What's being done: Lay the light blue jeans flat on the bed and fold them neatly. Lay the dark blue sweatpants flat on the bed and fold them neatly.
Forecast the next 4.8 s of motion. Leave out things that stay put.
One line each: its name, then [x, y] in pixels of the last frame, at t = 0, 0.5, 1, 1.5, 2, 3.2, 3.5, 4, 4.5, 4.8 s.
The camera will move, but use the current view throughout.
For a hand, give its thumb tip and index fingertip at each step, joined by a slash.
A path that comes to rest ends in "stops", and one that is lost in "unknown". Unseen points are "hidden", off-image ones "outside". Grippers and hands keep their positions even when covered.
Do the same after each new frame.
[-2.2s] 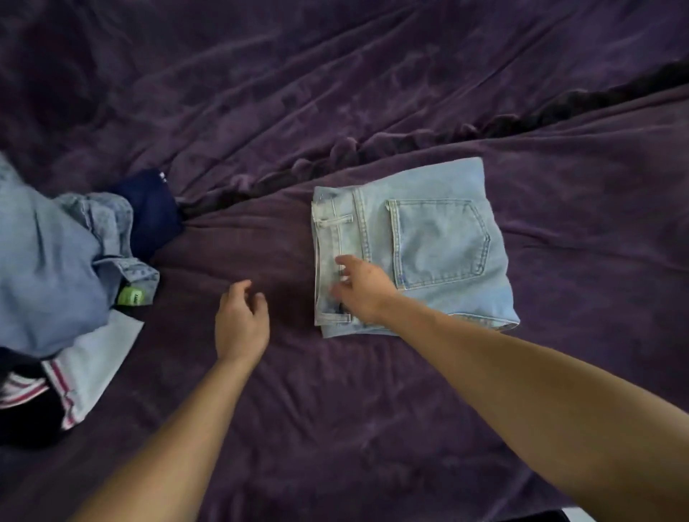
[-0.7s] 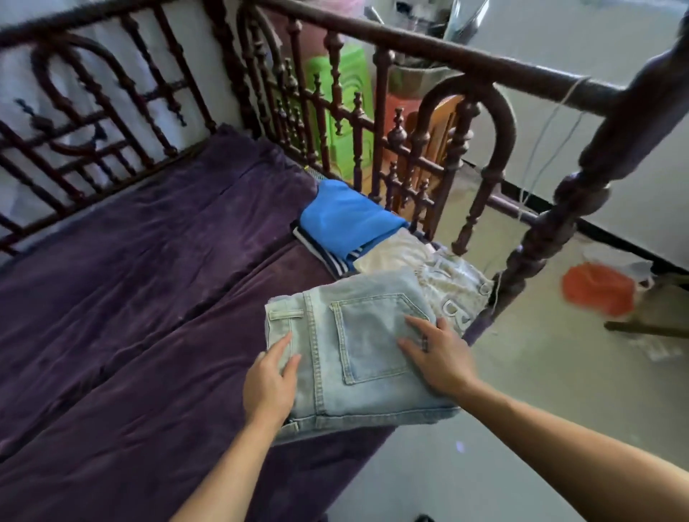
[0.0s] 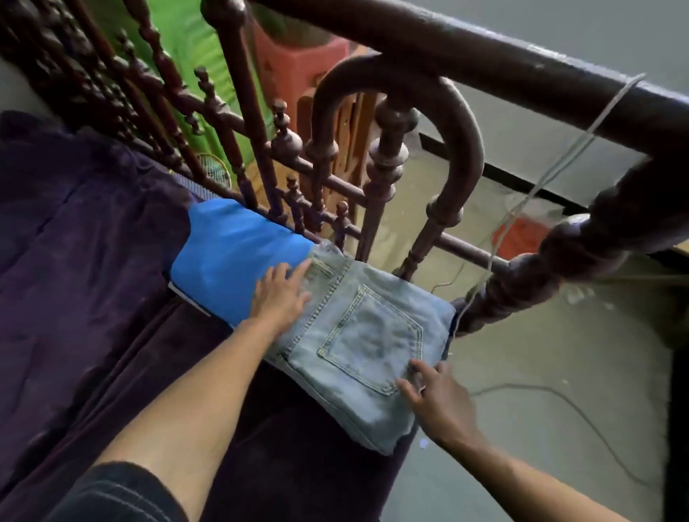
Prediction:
left hand: [307, 290]/[305, 258] [341, 295]/[334, 267] [287, 385]/[284, 374] outside unknown
right hand: [398, 380]/[409, 360] [364, 355]/[376, 317] [385, 372]/[389, 355] outside unknown

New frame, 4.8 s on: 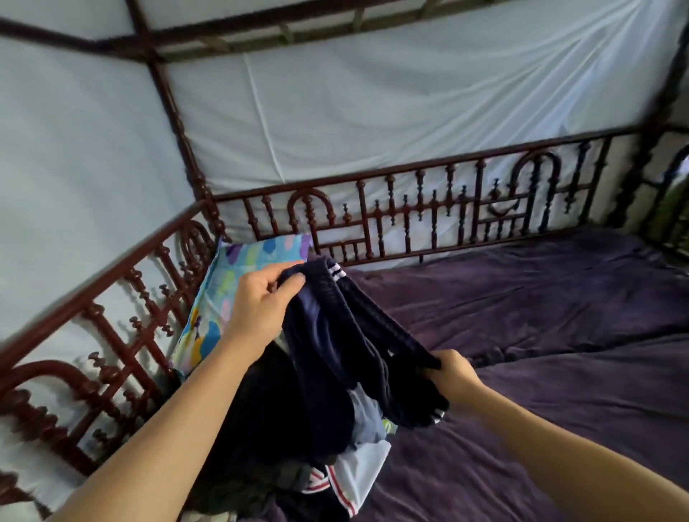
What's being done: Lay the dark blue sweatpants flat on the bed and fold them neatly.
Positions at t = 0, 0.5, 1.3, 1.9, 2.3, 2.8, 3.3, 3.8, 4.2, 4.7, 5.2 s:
dark blue sweatpants with white stripes: [350, 344] [377, 297] [328, 173] [417, 309] [560, 380] [635, 475] outside outside outside [582, 420] [610, 439]
left hand: [304, 277]/[310, 276] [296, 241]/[291, 234] outside [343, 151]/[345, 147] [551, 214]/[559, 210] outside [663, 379]/[662, 374] [478, 427]/[462, 417] [424, 408]/[417, 408] [500, 490]/[474, 471] [431, 498]/[424, 504]
right hand: [422, 374]/[426, 379] [470, 168]/[458, 158] outside [578, 172]/[590, 201] outside outside outside [604, 416]/[595, 414] [529, 405]/[526, 401] [537, 431]/[535, 431] [584, 483]/[577, 479]

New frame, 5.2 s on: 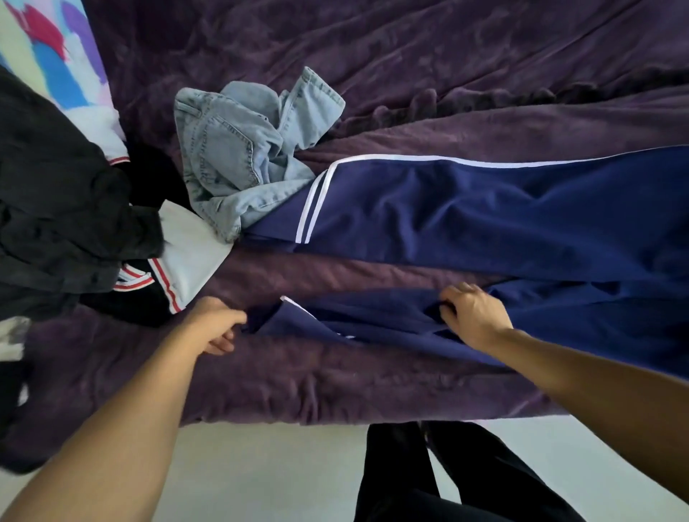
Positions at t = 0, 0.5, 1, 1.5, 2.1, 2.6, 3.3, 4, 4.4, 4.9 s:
dark blue sweatpants with white stripes: [506, 264] [542, 271] [559, 271] [595, 273] [568, 227] [584, 227] [448, 228] [438, 217] [405, 209] [383, 208]
left hand: [243, 322]/[236, 326] [468, 385]/[469, 381] [572, 364]/[564, 354] [584, 338]/[571, 333] [545, 178]/[534, 167] [423, 335]/[416, 330] [271, 189]/[273, 167] [302, 318]/[300, 308] [212, 183]/[215, 187] [256, 232]/[244, 225]
right hand: [444, 303]/[442, 294] [618, 382]/[613, 355] outside outside outside [623, 279]/[607, 271] [410, 273]/[403, 261] [367, 228]/[364, 228] [345, 128]/[351, 133] [282, 104]/[281, 109]

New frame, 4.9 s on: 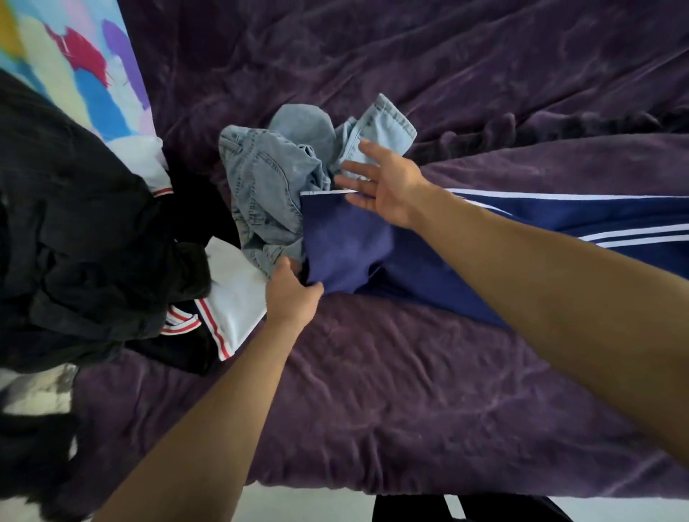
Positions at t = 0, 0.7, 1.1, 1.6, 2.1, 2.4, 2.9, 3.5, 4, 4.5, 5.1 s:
dark blue sweatpants with white stripes: [463, 258] [541, 269] [664, 265] outside [685, 265] outside [674, 267] outside [662, 274] outside outside
left hand: [319, 284]/[304, 275] [329, 239]/[323, 230] [578, 257]/[556, 233] [484, 259]/[459, 240] [483, 269]/[475, 269] outside/[686, 255] outside [551, 302]/[533, 292] [642, 257]/[579, 241] outside outside
right hand: [358, 146]/[354, 150] [479, 275]/[502, 242] [596, 319]/[614, 296] [667, 304]/[659, 273] [552, 291]/[553, 255] outside outside outside outside outside outside

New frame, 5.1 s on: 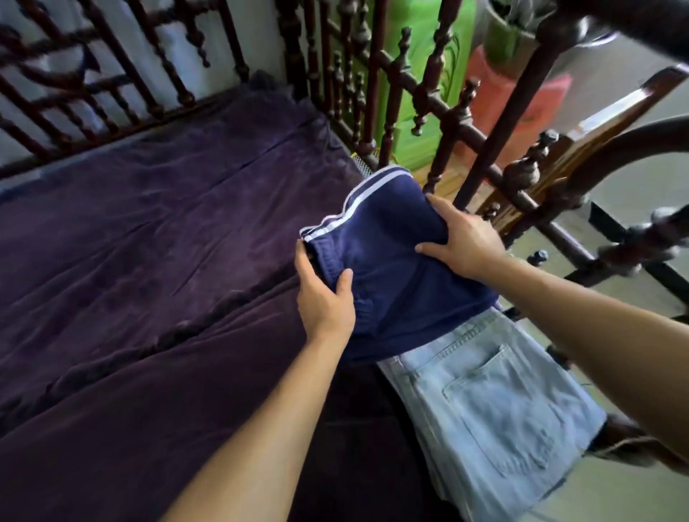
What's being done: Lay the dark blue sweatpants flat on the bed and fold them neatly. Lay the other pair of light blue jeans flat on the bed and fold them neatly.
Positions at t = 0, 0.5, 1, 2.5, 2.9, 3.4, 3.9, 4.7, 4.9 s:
dark blue sweatpants with white stripes: [393, 267] [405, 257] stops
left hand: [347, 270]/[300, 240] [370, 289]/[379, 260] [337, 381]/[338, 370] outside outside outside unknown
right hand: [417, 244]/[431, 190] [412, 267]/[414, 243] [412, 294]/[413, 272] outside outside outside unknown

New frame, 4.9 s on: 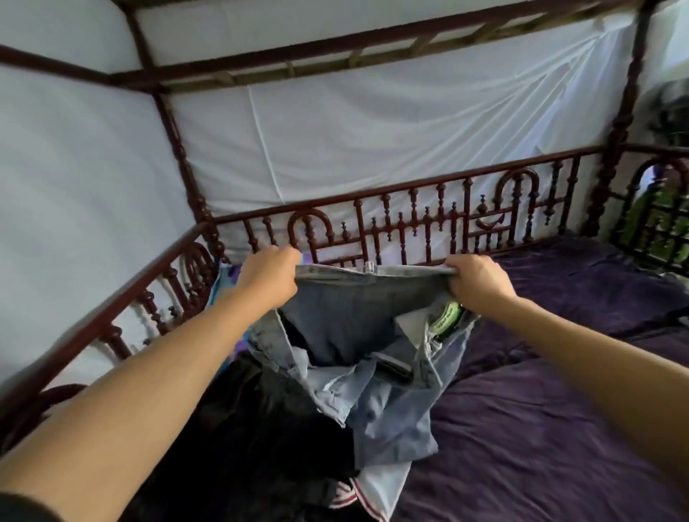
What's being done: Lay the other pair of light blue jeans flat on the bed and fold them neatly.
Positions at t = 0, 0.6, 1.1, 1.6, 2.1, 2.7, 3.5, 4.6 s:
light blue jeans with green tag: [366, 355] [359, 327] [373, 343] [368, 314] [418, 298] [622, 361] outside [555, 427]
left hand: [283, 274]/[292, 268] [238, 232]/[252, 235] [269, 225]/[273, 243] [269, 189]/[257, 187] [383, 109]/[370, 109] [628, 236]/[624, 236] outside [435, 450]/[420, 454]
right hand: [453, 279]/[445, 281] [464, 240]/[469, 247] [439, 246]/[431, 215] [445, 183]/[495, 189] [559, 193]/[618, 214] outside outside [523, 415]/[516, 409]

